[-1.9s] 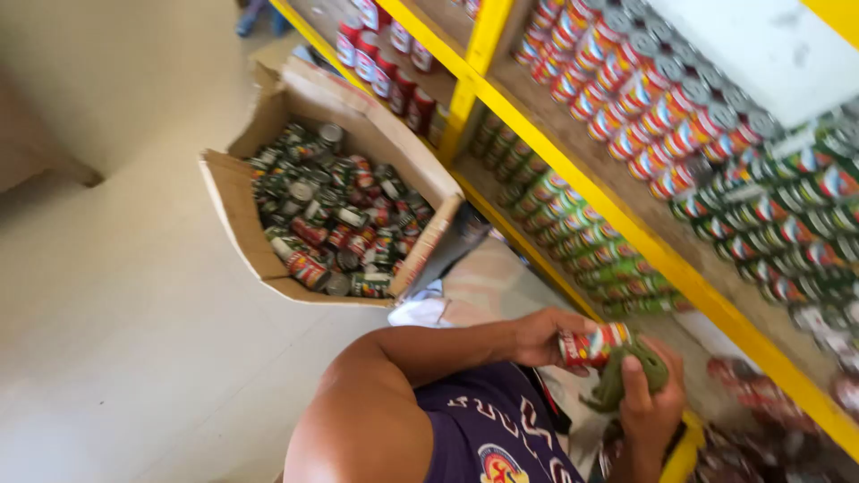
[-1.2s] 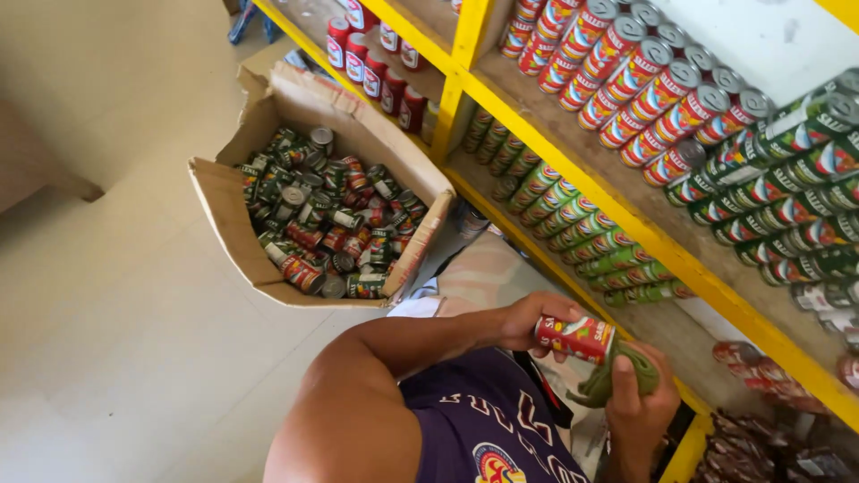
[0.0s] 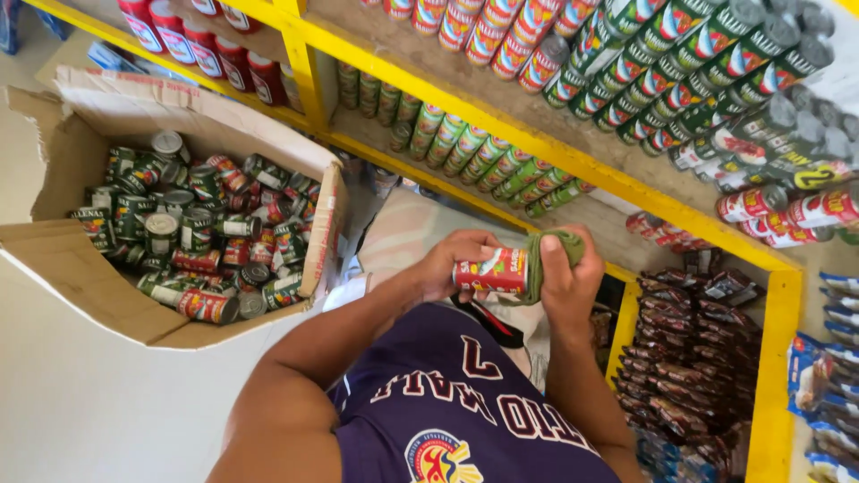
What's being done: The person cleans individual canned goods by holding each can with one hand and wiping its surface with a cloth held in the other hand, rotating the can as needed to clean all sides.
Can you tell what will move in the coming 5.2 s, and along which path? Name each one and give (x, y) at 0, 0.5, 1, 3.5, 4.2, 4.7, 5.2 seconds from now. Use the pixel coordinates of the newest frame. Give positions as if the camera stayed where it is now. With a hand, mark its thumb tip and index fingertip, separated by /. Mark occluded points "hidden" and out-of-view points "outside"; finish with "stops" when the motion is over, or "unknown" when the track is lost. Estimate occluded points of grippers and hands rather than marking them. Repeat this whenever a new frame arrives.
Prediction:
red sardine can: (491, 270) (492, 255) (500, 277) (506, 317) (478, 265) (475, 286) (473, 310)
olive green cloth: (550, 260) (582, 254) (593, 242) (540, 274) (530, 279) (503, 296) (518, 301)
left hand: (487, 250)/(504, 259) (479, 231)/(503, 238) (479, 259)/(533, 250) (525, 306)/(545, 306) (462, 246)/(482, 245) (469, 264)/(477, 271) (460, 287)/(471, 297)
right hand: (551, 238)/(551, 242) (634, 237)/(610, 231) (648, 221)/(628, 179) (535, 294)/(519, 278) (518, 320)/(557, 272) (498, 301)/(513, 276) (518, 316)/(528, 297)

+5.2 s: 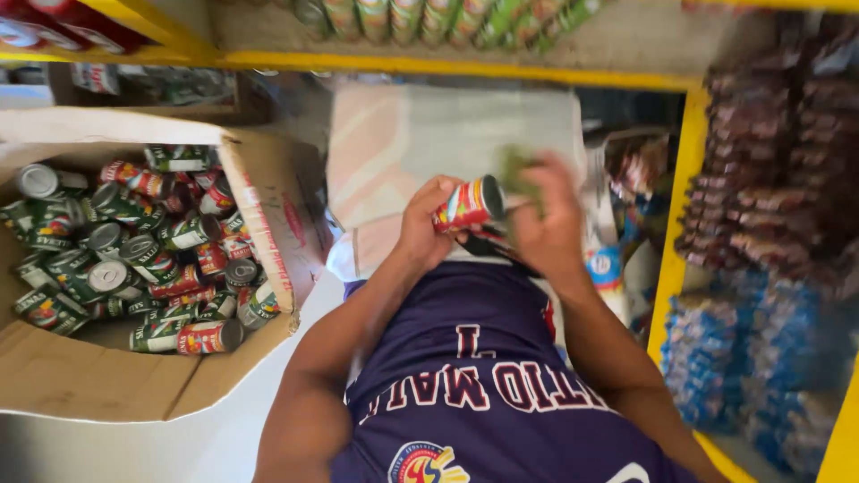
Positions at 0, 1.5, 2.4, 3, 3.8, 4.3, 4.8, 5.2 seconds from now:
red sardine can: (468, 204) (441, 208) (470, 244) (458, 249) (466, 182) (463, 253) (465, 233) (438, 183)
olive green cloth: (519, 181) (507, 248) (492, 237) (485, 240) (526, 210) (501, 250) (472, 223) (519, 172)
left hand: (443, 181)/(462, 187) (422, 183)/(442, 192) (460, 221)/(468, 230) (461, 214)/(473, 224) (456, 200)/(468, 163) (436, 199)/(479, 216) (440, 196)/(448, 211) (410, 173)/(444, 179)
right hand: (524, 202)/(532, 172) (538, 251)/(518, 220) (484, 260)/(496, 208) (469, 279)/(482, 221) (531, 251)/(555, 189) (480, 286)/(499, 245) (463, 244)/(485, 196) (559, 168)/(539, 124)

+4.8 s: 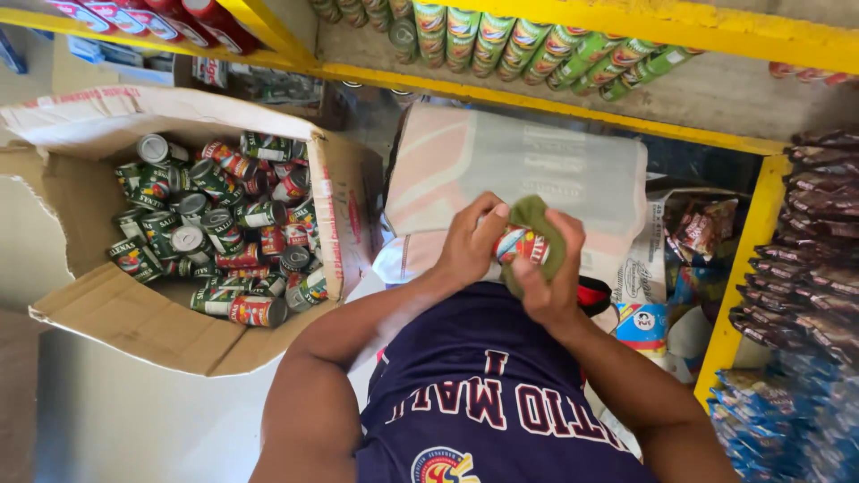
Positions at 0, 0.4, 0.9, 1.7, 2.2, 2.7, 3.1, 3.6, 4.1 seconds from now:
red sardine can: (522, 247) (502, 196) (493, 212) (502, 226) (509, 232) (550, 222) (552, 230) (558, 241) (523, 196)
olive green cloth: (534, 236) (589, 193) (527, 230) (535, 240) (550, 235) (591, 240) (590, 249) (604, 251) (622, 237)
white and pink printed sack: (513, 177) (513, 177) (513, 177) (513, 177) (513, 177) (495, 172) (500, 185) (504, 173) (504, 173)
left hand: (504, 207)/(508, 224) (477, 182)/(508, 193) (475, 183)/(497, 191) (492, 187)/(496, 210) (497, 200)/(495, 214) (403, 167)/(398, 159) (395, 211)/(389, 197) (446, 269)/(451, 263) (494, 163)/(530, 183)
right hand: (522, 256)/(550, 213) (633, 193)/(616, 150) (513, 259)/(534, 209) (520, 262)/(526, 215) (520, 250)/(527, 203) (582, 231)/(583, 189) (586, 240)/(585, 197) (600, 256)/(598, 206) (607, 254)/(652, 198)

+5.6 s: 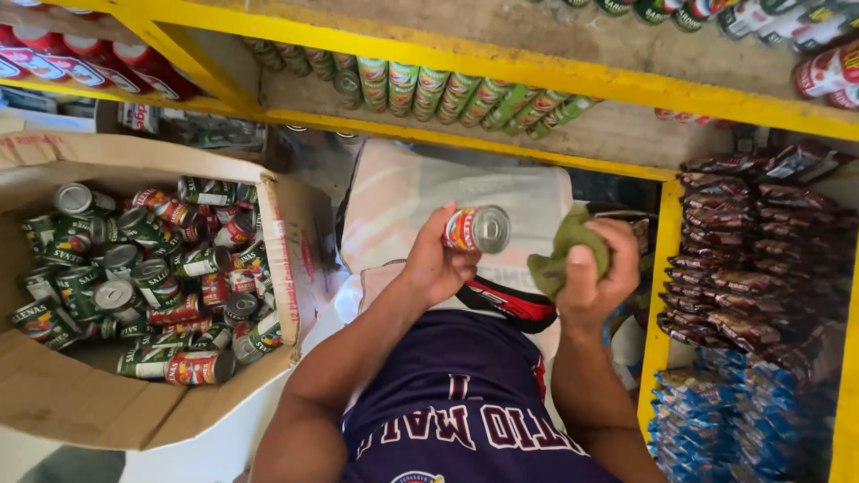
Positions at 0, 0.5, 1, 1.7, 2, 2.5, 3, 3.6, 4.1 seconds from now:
red sardine can: (476, 229) (482, 246) (468, 241) (457, 255) (467, 263) (460, 271) (464, 273) (489, 260) (465, 275)
olive green cloth: (569, 252) (513, 278) (514, 276) (482, 258) (486, 261) (481, 269) (501, 283) (516, 255) (499, 285)
left hand: (450, 206)/(477, 217) (459, 220)/(468, 222) (443, 214)/(471, 226) (457, 217)/(473, 222) (460, 231)/(472, 234) (458, 229)/(465, 234) (459, 238)/(487, 269) (486, 269)/(472, 242) (462, 232)/(487, 268)
right hand: (570, 249)/(586, 228) (502, 266)/(512, 248) (506, 267)/(515, 249) (464, 296)/(483, 241) (467, 278)/(485, 226) (461, 299)/(477, 249) (480, 320)/(492, 265) (523, 258)/(518, 214) (481, 315)/(493, 265)

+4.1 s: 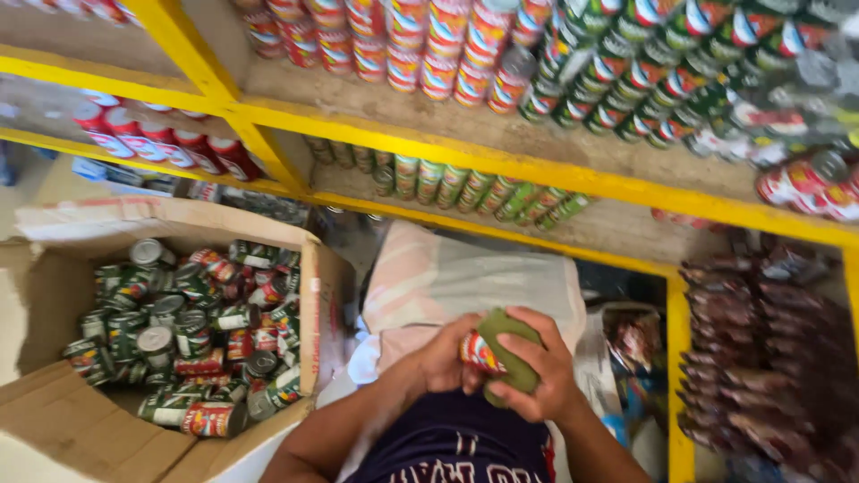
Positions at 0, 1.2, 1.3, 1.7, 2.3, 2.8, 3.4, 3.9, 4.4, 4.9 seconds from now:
red sardine can: (482, 352) (520, 335) (524, 335) (513, 340) (519, 338) (513, 342) (495, 344) (504, 333) (488, 306) (486, 316)
olive green cloth: (511, 353) (555, 344) (558, 345) (545, 352) (547, 353) (544, 358) (526, 358) (538, 346) (547, 345) (529, 345)
left hand: (481, 312)/(502, 346) (500, 308)/(522, 315) (506, 313)/(523, 313) (498, 305)/(518, 323) (505, 307)/(521, 311) (507, 305)/(517, 327) (494, 307)/(510, 339) (490, 298)/(517, 318) (462, 279)/(500, 296) (465, 291)/(477, 291)
right hand: (495, 381)/(506, 334) (550, 359)/(562, 315) (551, 360)/(563, 315) (536, 370)/(552, 324) (533, 372)/(556, 328) (524, 374)/(551, 335) (504, 381)/(525, 341) (522, 374)/(551, 316) (543, 363)/(557, 320) (518, 352)/(529, 312)

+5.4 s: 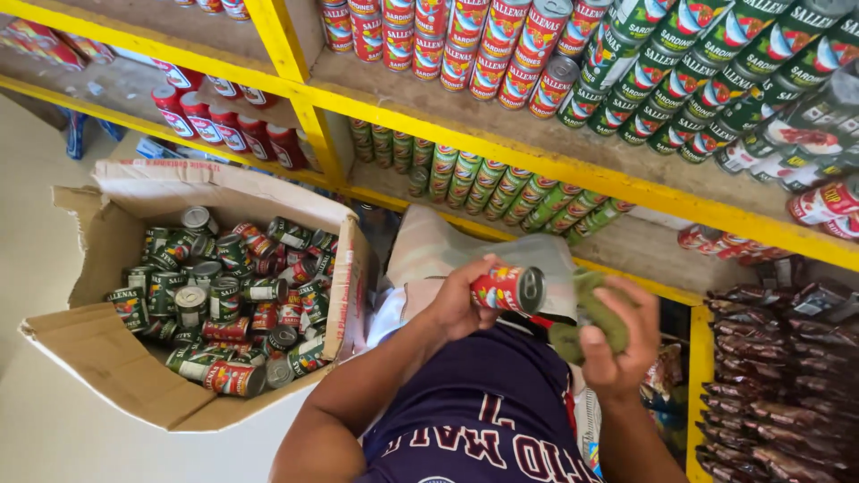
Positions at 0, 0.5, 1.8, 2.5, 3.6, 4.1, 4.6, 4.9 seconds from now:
red sardine can: (507, 288) (518, 316) (542, 307) (534, 277) (495, 275) (506, 309) (502, 295) (503, 294)
olive green cloth: (592, 322) (548, 321) (584, 296) (565, 305) (606, 316) (545, 330) (547, 323) (551, 311)
left hand: (490, 254)/(512, 277) (520, 276)/(523, 302) (528, 284)/(553, 301) (537, 304)/(528, 251) (470, 235)/(495, 252) (496, 275)/(505, 286) (486, 263)/(497, 273) (488, 261)/(496, 272)
right hand: (581, 329)/(595, 292) (542, 332)/(547, 294) (591, 314)/(602, 274) (554, 313)/(589, 272) (620, 325)/(617, 277) (525, 336)/(550, 307) (532, 325)/(542, 307) (535, 314)/(544, 293)

